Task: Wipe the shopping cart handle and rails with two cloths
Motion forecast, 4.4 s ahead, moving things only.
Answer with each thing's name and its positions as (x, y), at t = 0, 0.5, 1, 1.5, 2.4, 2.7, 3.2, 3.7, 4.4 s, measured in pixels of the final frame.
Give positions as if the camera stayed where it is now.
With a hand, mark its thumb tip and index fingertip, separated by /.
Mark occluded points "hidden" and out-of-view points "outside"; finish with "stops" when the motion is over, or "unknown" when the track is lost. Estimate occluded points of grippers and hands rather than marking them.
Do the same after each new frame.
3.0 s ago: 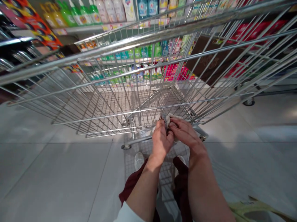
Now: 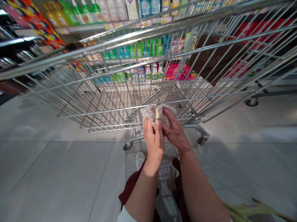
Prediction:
grey cloth: (148, 115) (151, 120) (153, 120) (151, 121) (148, 121) (148, 121) (148, 121) (147, 120) (140, 118)
cream cloth: (164, 113) (162, 120) (161, 120) (165, 118) (158, 119) (157, 119) (158, 118) (158, 118) (155, 117)
right hand: (159, 120)/(159, 109) (157, 128)/(156, 116) (162, 126)/(156, 119) (161, 125)/(159, 116) (155, 129)/(150, 119) (155, 131)/(149, 120) (155, 129)/(150, 120) (155, 128)/(150, 117) (151, 130)/(148, 114)

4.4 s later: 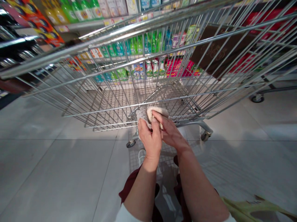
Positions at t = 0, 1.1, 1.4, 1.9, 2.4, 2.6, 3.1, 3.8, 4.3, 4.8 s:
grey cloth: (142, 115) (141, 117) (141, 117) (143, 117) (149, 120) (152, 120) (143, 114) (141, 112) (140, 115) (140, 120)
cream cloth: (156, 114) (155, 116) (155, 117) (155, 117) (157, 118) (160, 117) (161, 110) (163, 109) (159, 115) (158, 116)
empty metal shopping cart: (152, 79) (148, 80) (146, 81) (145, 81) (147, 81) (148, 82) (149, 82) (149, 80) (150, 80) (150, 83)
left hand: (153, 119)/(151, 122) (155, 120)/(149, 120) (154, 119)/(150, 120) (155, 119)/(149, 118) (161, 120)/(153, 119) (164, 120)/(158, 120) (152, 119)/(152, 116) (151, 114)/(150, 110) (146, 113)/(148, 111) (152, 118)/(150, 113)
right hand: (153, 127)/(150, 111) (151, 129)/(146, 116) (153, 130)/(148, 117) (152, 128)/(148, 117) (158, 126)/(153, 118) (159, 124)/(156, 118) (156, 122)/(157, 108) (157, 118)/(159, 105) (154, 121)/(155, 110) (157, 120)/(155, 114)

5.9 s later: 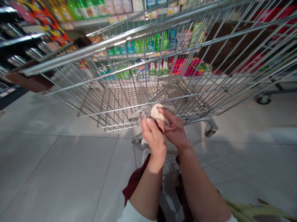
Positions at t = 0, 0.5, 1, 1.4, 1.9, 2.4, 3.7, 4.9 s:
grey cloth: (142, 113) (143, 113) (144, 113) (144, 112) (139, 112) (135, 118) (138, 113) (150, 117)
cream cloth: (161, 112) (156, 115) (160, 114) (159, 116) (156, 113) (153, 116) (156, 118) (165, 115)
empty metal shopping cart: (156, 80) (155, 78) (154, 77) (156, 77) (154, 80) (155, 79) (154, 78) (162, 84)
right hand: (157, 120)/(154, 109) (155, 121)/(151, 111) (158, 118)/(160, 106) (157, 118)/(157, 108) (157, 114)/(155, 106) (149, 122)/(153, 108) (154, 118)/(155, 108) (164, 116)/(162, 111)

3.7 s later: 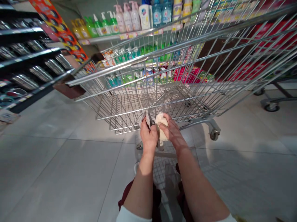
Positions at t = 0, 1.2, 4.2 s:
grey cloth: (145, 119) (157, 123) (118, 128)
cream cloth: (161, 124) (171, 121) (140, 124)
empty metal shopping cart: (160, 88) (172, 89) (136, 95)
left hand: (153, 125)/(148, 116) (167, 132)/(165, 120) (127, 129)/(126, 126)
right hand: (160, 124)/(161, 114) (171, 123)/(168, 117) (137, 133)/(134, 120)

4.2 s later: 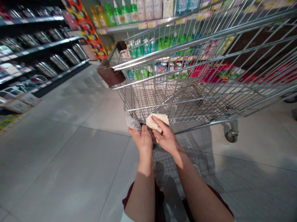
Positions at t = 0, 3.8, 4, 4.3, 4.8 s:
grey cloth: (134, 123) hidden (73, 140) (158, 130) (152, 142)
empty metal shopping cart: (181, 89) (197, 132) (192, 120) (174, 113) (173, 117)

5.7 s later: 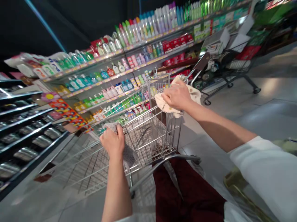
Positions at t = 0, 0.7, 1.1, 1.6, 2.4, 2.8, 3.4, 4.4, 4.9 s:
grey cloth: (123, 147) (132, 134) (128, 120) (139, 114) (141, 116) (141, 115) (139, 116) (145, 137) (145, 141)
cream cloth: (175, 101) (181, 99) (177, 108) (171, 134) (188, 101) (180, 134) (205, 88) (196, 88) (205, 66)
empty metal shopping cart: (132, 137) (135, 144) (127, 150) (129, 146) (129, 145) (128, 145) (130, 146) stops
left hand: (118, 126)/(117, 130) (132, 119)/(129, 119) (143, 113)/(142, 119) (143, 113)/(142, 117) (143, 114)/(142, 116) (143, 113)/(142, 116) (143, 114)/(142, 118) stops
right hand: (163, 94)/(167, 97) (165, 99)/(172, 100) (170, 103)/(168, 98) (170, 142)/(165, 136) (178, 103)/(181, 91) (182, 137)/(175, 131) (217, 86)/(217, 74) (177, 93)/(178, 90) (192, 53)/(201, 53)

